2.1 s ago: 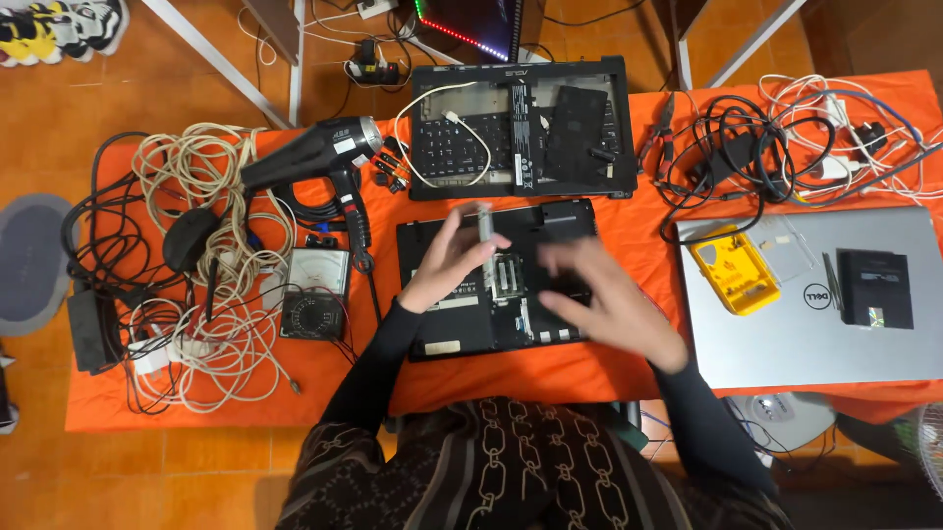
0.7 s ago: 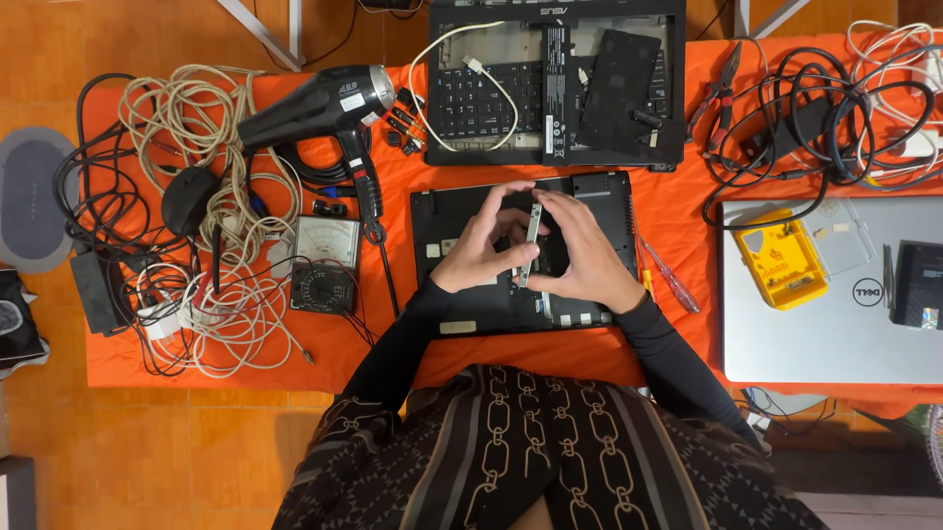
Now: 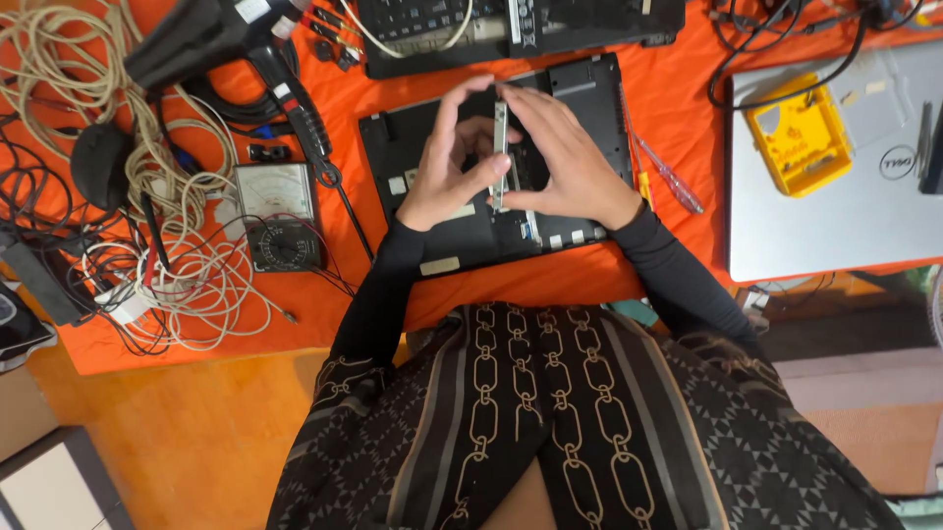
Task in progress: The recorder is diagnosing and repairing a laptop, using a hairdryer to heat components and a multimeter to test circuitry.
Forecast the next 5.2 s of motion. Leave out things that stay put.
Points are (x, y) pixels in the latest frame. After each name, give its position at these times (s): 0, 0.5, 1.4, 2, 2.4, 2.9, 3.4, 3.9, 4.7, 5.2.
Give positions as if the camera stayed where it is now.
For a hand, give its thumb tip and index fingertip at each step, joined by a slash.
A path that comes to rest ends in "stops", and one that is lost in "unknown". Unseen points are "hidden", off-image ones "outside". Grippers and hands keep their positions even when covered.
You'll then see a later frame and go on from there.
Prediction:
silver 2.5-inch SSD: (500, 155) (448, 151) (404, 170) stops
red multimeter probe: (149, 266) (149, 266) hidden hidden (241, 209) (553, 208) (569, 250) (530, 150) (543, 178) (551, 181)
black multimeter probe: (155, 230) (155, 230) (155, 230) (191, 230) (222, 230) (555, 231) (591, 222) (619, 248) (603, 263) (596, 263)
left hand: (509, 162)/(486, 82) (427, 154)/(437, 113) (317, 201)/(304, 180) (138, 218)/(126, 200) (244, 226)/(222, 195) (555, 249)/(555, 213) (543, 269)/(573, 249) (549, 177)/(546, 162) (553, 184)/(549, 183) (560, 189)/(549, 182)
right hand: (499, 205)/(509, 95) (535, 150)/(550, 77) (536, 131)/(529, 101) (548, 124)/(543, 102) (575, 138)/(577, 105) (552, 231)/(564, 199) (567, 233)/(571, 209) (599, 225)/(589, 205) (574, 239)/(569, 243) (563, 242)/(561, 245)

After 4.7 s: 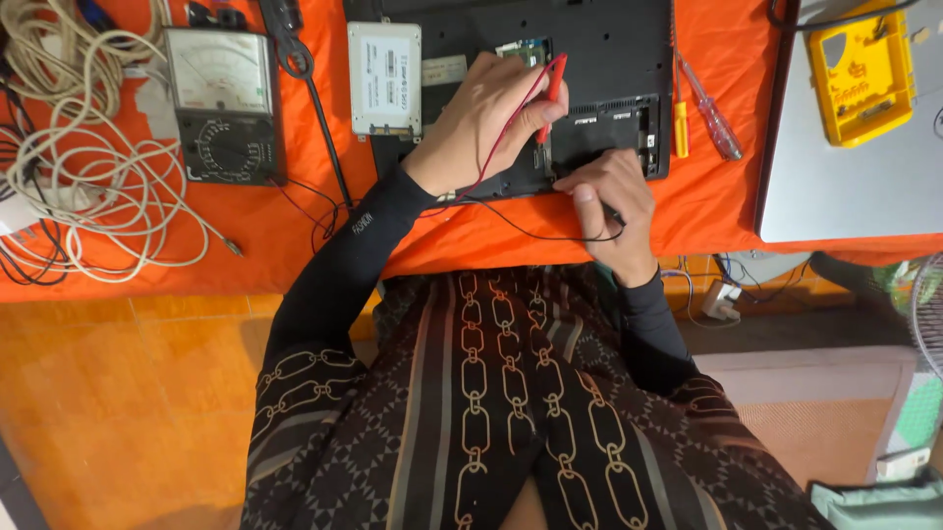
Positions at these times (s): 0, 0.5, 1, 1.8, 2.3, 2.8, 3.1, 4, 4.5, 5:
red multimeter probe: (551, 97) (558, 104) (563, 110) (562, 124) (566, 121) (563, 114) stops
black multimeter probe: (606, 211) (598, 210) (593, 214) (600, 229) (601, 227) (597, 226) (599, 222) (600, 224) (599, 223) (593, 228)
left hand: (561, 106)/(555, 107) (567, 117)/(553, 109) (568, 122)/(560, 117) (572, 142)/(557, 136) (573, 141)/(560, 134) (569, 135)/(561, 130) (569, 134)/(564, 125) (570, 132)/(564, 124) (572, 133)/(566, 122) (573, 125)/(565, 113)
right hand: (577, 179)/(569, 185) (565, 182)/(560, 187) (562, 184)/(555, 191) (565, 198)/(560, 203) (567, 193)/(559, 200) (564, 191)/(558, 198) (566, 189)/(560, 196) (564, 189)/(559, 194) (566, 187)/(558, 195) (561, 194)/(556, 195)

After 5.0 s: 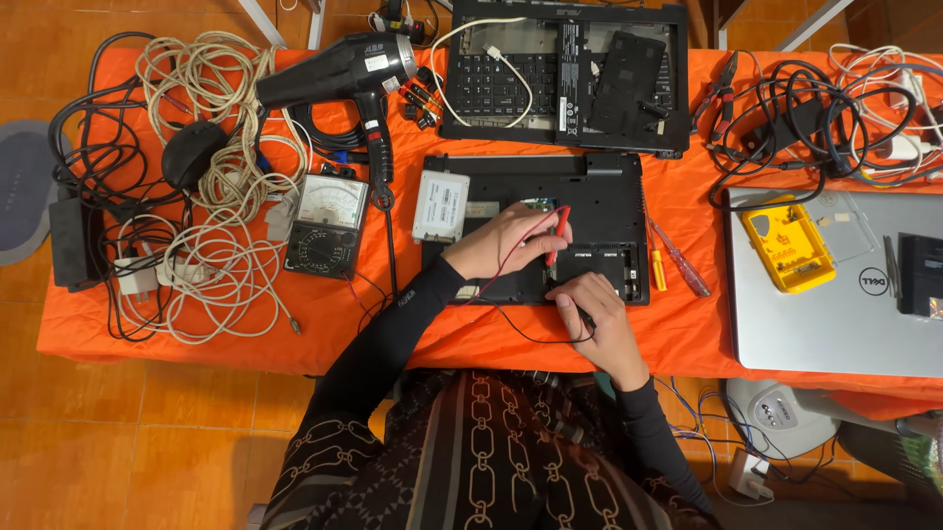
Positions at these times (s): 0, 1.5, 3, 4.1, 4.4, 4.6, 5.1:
red multimeter probe: (558, 234) (558, 231) (553, 243) (550, 246) stops
left hand: (566, 244)/(560, 238) (564, 238)/(556, 239) (560, 252)/(553, 250) (558, 260)/(544, 254) (554, 255)/(546, 248) stops
right hand: (559, 294)/(555, 296) (560, 286)/(557, 291) (556, 300)/(553, 309) (555, 305)/(556, 314) (552, 302)/(551, 308) (550, 301)/(549, 307) (539, 300)/(539, 308)

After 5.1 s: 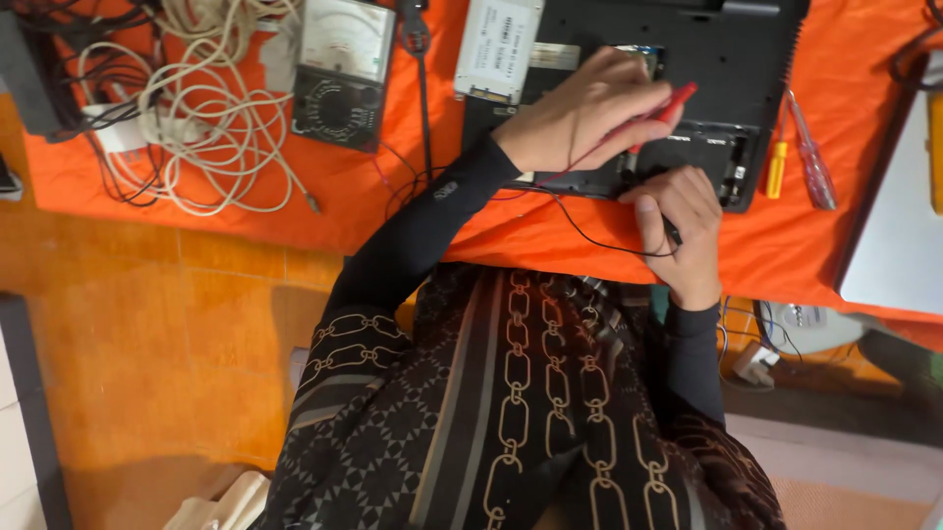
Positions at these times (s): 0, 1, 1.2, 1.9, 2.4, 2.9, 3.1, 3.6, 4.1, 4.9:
red multimeter probe: (662, 115) (668, 132) (669, 128) (670, 120) (675, 126) (674, 127) (677, 128) (679, 123) (684, 115) (689, 107)
left hand: (666, 134)/(658, 121) (674, 146)/(656, 118) (670, 146)/(658, 113) (670, 145)/(657, 115) (676, 143)/(659, 117) (676, 150)/(659, 126) (677, 150)/(662, 128) (677, 143)/(667, 119) (685, 134)/(670, 111) (685, 131)/(675, 102)

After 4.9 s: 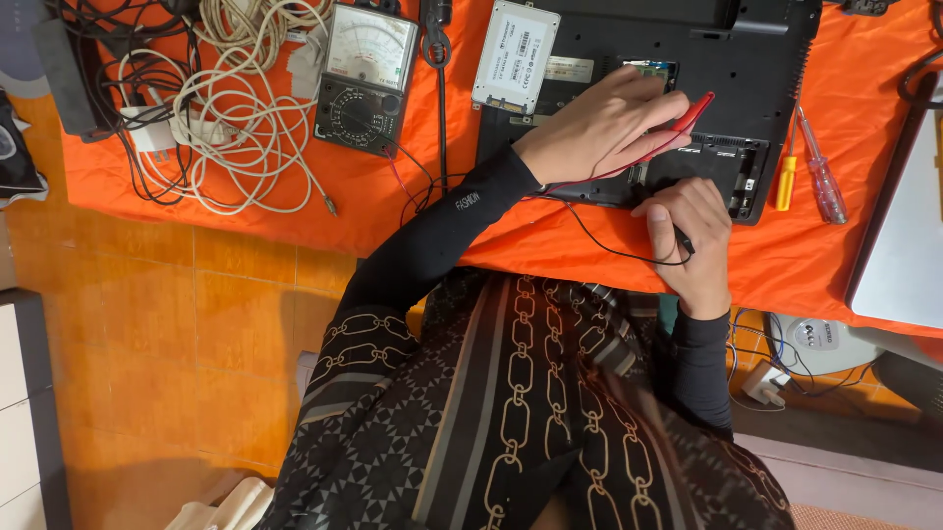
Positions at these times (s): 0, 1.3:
red multimeter probe: (684, 122) (666, 226)
left hand: (681, 145)/(671, 117) (649, 231)/(684, 233)
right hand: (649, 200)/(646, 212) (662, 221)/(684, 196)

